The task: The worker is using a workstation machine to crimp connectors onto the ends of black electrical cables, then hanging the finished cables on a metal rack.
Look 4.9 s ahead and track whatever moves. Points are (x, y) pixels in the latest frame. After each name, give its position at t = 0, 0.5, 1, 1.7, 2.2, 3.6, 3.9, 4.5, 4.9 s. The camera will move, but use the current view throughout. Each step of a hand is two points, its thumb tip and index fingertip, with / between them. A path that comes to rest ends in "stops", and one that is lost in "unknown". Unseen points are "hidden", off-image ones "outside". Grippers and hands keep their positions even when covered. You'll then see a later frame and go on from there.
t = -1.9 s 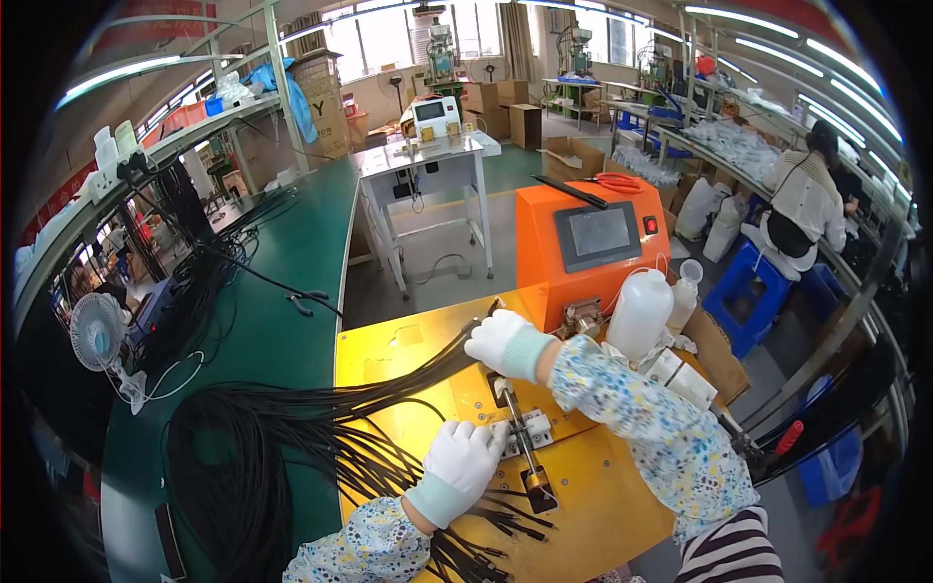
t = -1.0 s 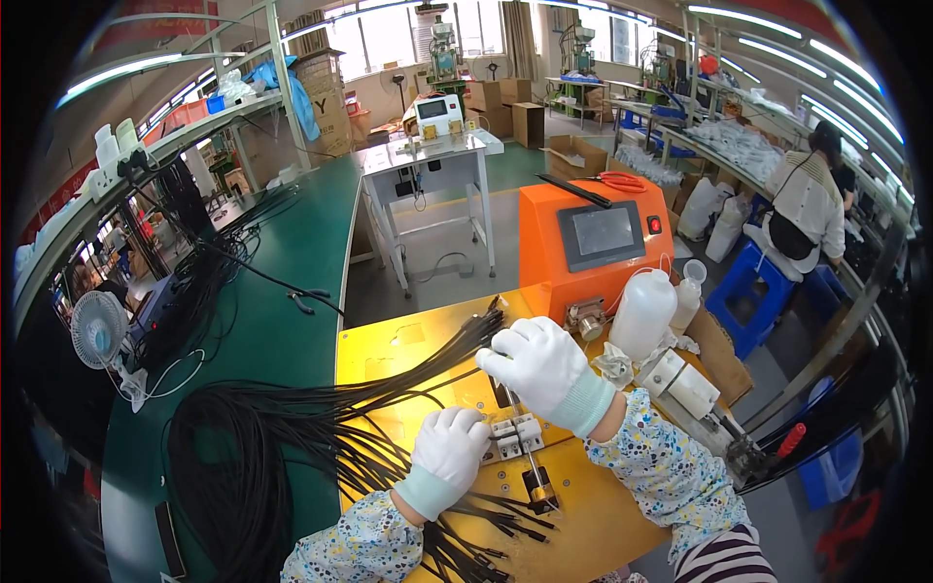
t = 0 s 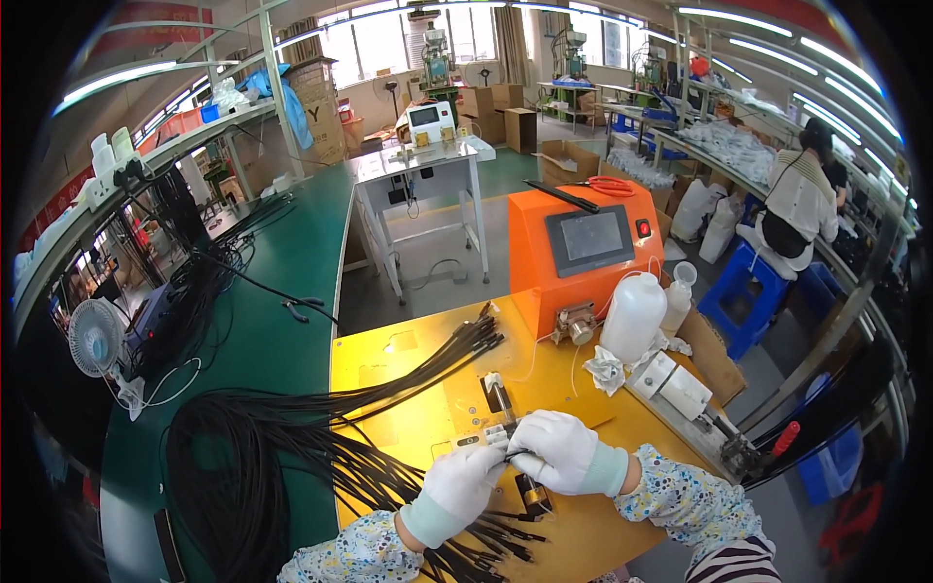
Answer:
black cable: hidden hidden hidden (451, 357) (448, 404) (410, 408) (404, 402) hidden hidden
black cable: hidden hidden hidden hidden hidden (436, 354) (426, 348) (395, 448) (400, 446)
left hand: (504, 470)/(504, 457) (501, 467)/(499, 455) (488, 452)/(497, 431) (483, 459)/(502, 432) (477, 453)/(486, 427) (487, 460)/(504, 432) (479, 453)/(492, 428) (493, 454)/(497, 430) (496, 452)/(497, 443)
right hand: (517, 462)/(520, 454) (519, 454)/(522, 446) (527, 434)/(527, 427) (501, 346)/(505, 349) (546, 387)/(549, 379) (480, 338)/(484, 341) (487, 327)/(478, 320) (511, 436)/(513, 429) (525, 437)/(518, 435)

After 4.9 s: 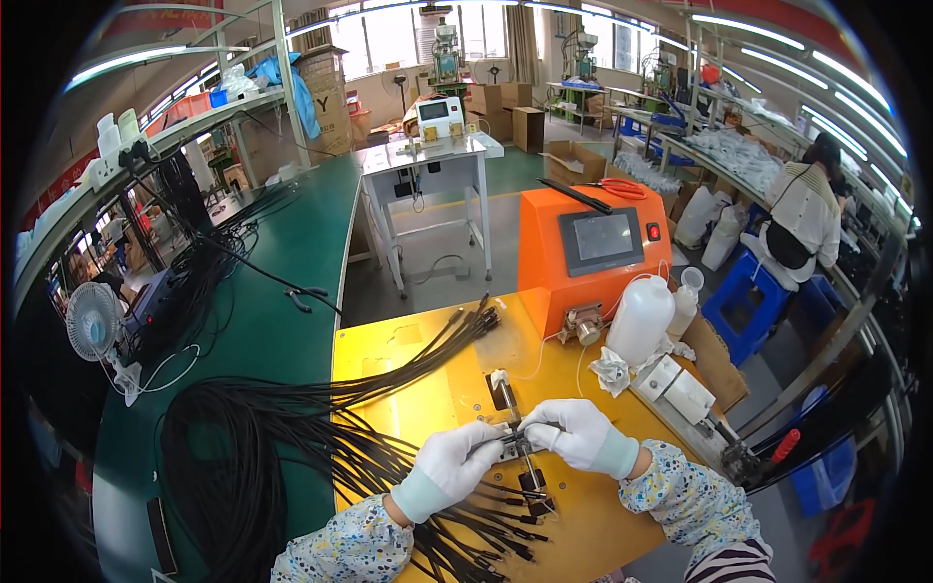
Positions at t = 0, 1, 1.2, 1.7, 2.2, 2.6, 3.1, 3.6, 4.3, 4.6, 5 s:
black cable: hidden (437, 347) (431, 346) (434, 349) (394, 438) (398, 438) (397, 437) (390, 435) (386, 445) (390, 469) hidden
black cable: hidden hidden hidden hidden hidden hidden (434, 342) (433, 337) (436, 405) (438, 430) (404, 452)
left hand: (500, 450)/(501, 441) (498, 481)/(507, 429) (495, 475)/(501, 431) (479, 452)/(484, 429) (494, 457)/(510, 430) (488, 453)/(513, 430) (481, 459)/(510, 433) (480, 456)/(500, 430) (480, 453)/(489, 459) (498, 473)/(501, 461) (500, 458)/(504, 436)
right hand: (530, 435)/(522, 433) (470, 330)/(471, 328) (481, 335)/(481, 335) (512, 326)/(504, 320) (526, 439)/(534, 431) (528, 427)/(534, 423) (470, 337)/(473, 337) (483, 315)/(475, 306) (546, 389)/(546, 386) (538, 414)/(537, 413) (524, 441)/(526, 436)

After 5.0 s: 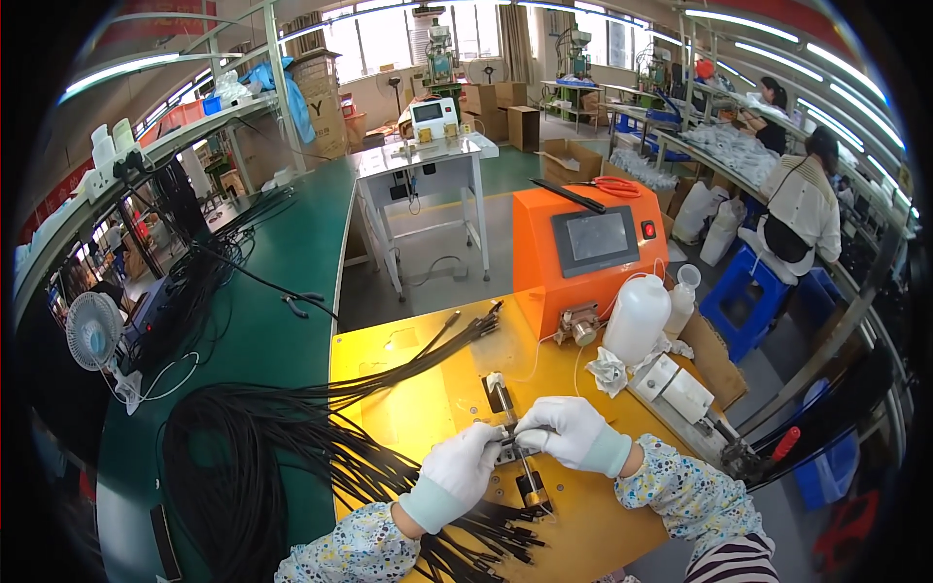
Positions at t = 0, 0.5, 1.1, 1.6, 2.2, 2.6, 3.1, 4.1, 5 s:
black cable: hidden hidden (420, 359) (434, 371) (391, 444) (390, 437) (390, 437) (374, 440) hidden
black cable: hidden hidden hidden hidden hidden hidden (432, 354) (434, 394) (388, 450)
left hand: (498, 460)/(500, 438) (478, 463)/(495, 434) (479, 462)/(499, 432) (472, 460)/(492, 429) (496, 461)/(492, 447) (494, 456)/(497, 439) (482, 462)/(501, 427) (473, 466)/(481, 442) (493, 453)/(498, 436)
right hand: (521, 443)/(523, 438) (476, 358)/(465, 349) (462, 338)/(451, 329) (515, 349)/(511, 342) (526, 441)/(522, 437) (523, 435)/(525, 431) (468, 335)/(467, 332) (525, 385)/(532, 377) (521, 440)/(517, 437)

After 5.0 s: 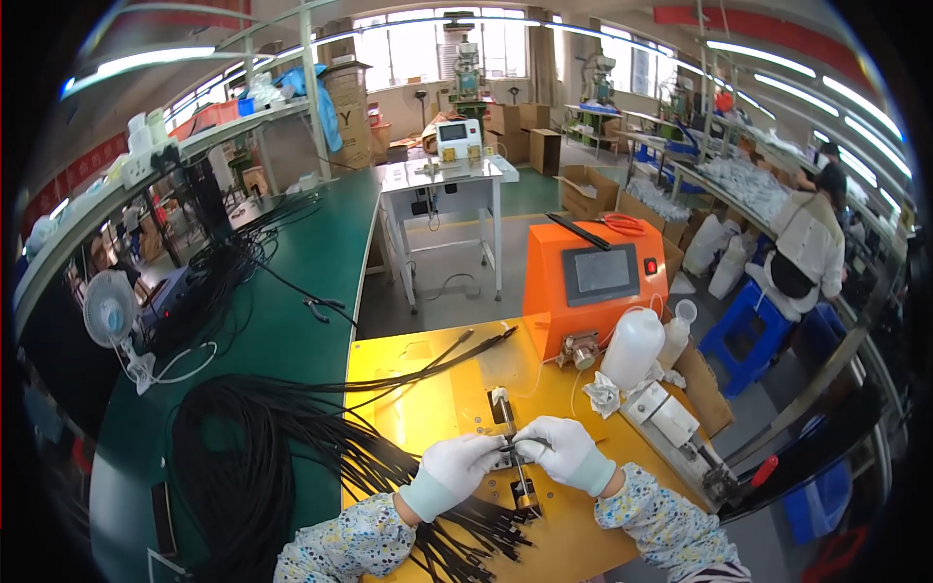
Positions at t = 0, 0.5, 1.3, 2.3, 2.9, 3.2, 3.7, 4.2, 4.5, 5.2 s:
black cable: (398, 449) (409, 452) (401, 447) (406, 493) hidden hidden hidden hidden hidden hidden
black cable: (442, 354) (442, 354) (442, 354) (417, 376) (398, 456) (408, 465) (407, 465) (405, 464) (400, 461) hidden
black cable: hidden hidden hidden hidden hidden hidden hidden (450, 352) (456, 369) (404, 457)
left hand: (494, 460)/(500, 446) (484, 464)/(505, 439) (476, 457)/(488, 434) (500, 550)/(490, 529) (498, 451)/(495, 416) (495, 458)/(505, 433) (479, 463)/(503, 444) (482, 462)/(505, 443) (479, 457)/(493, 435) (494, 472)/(497, 457)
right hand: (520, 450)/(517, 448) (546, 421)/(545, 415) (546, 421)/(547, 414) (480, 353)/(472, 349) (515, 446)/(504, 435) (528, 441)/(527, 435) (511, 378)/(514, 375) (493, 338)/(494, 338) (532, 361)/(534, 355) (525, 457)/(525, 449)

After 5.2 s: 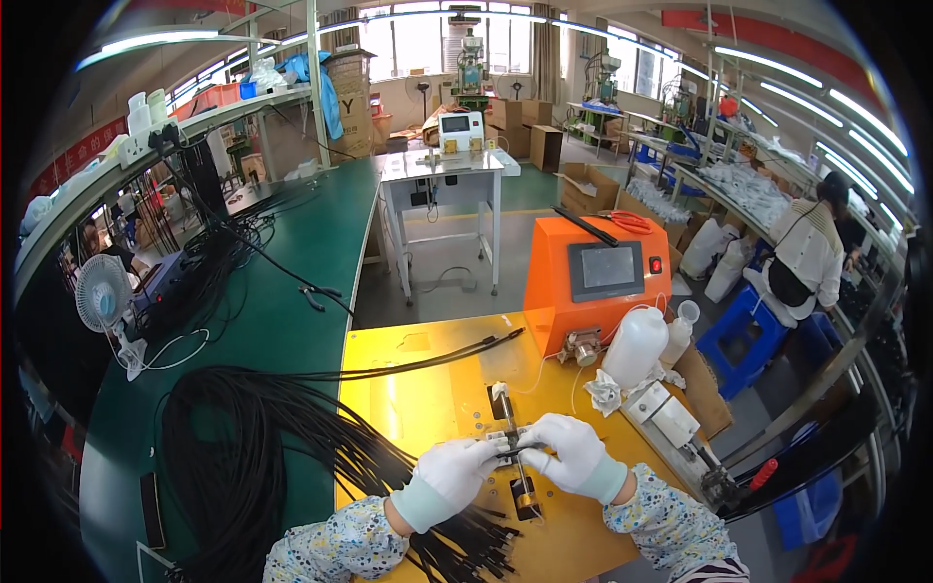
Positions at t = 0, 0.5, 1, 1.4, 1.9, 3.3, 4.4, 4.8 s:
black cable: hidden hidden hidden hidden (433, 359) (388, 430) (384, 407) (381, 445)
black cable: hidden hidden hidden hidden (428, 359) (428, 359) (425, 356) (418, 408)
left hand: (492, 470)/(495, 454) (504, 473)/(507, 461) (489, 457)/(497, 444) (482, 461)/(500, 435) (484, 462)/(499, 436) (483, 460)/(498, 438) (478, 449)/(483, 427) (482, 479)/(488, 465)
right hand: (525, 456)/(525, 446) (514, 467)/(513, 458) (531, 444)/(531, 440) (527, 427)/(528, 422) (494, 352)/(496, 354) (528, 441)/(528, 435) (499, 346)/(503, 340) (512, 401)/(523, 393)

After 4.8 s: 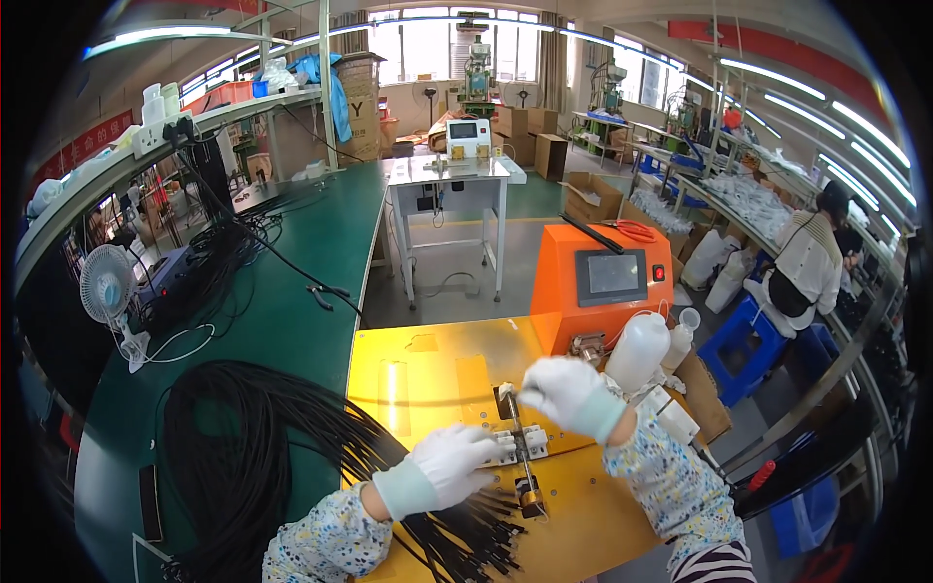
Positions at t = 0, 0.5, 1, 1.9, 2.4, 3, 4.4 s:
bundle of black cables: (245, 399) (245, 399) (245, 399) (245, 399) (245, 399) (214, 412) (243, 430)
black cable: (430, 405) (410, 446) (415, 446) (414, 446) (402, 442) hidden hidden
left hand: (490, 477)/(496, 463) (500, 466)/(504, 453) (495, 455)/(509, 434) (487, 458)/(509, 437) (479, 451)/(484, 439) (266, 428)/(264, 414) (216, 453)/(232, 451)
right hand: (521, 402)/(531, 394) (521, 460)/(523, 450) (530, 445)/(532, 438) (545, 428)/(546, 423) (544, 426)/(548, 421) (311, 417)/(310, 405) (229, 469)/(234, 465)

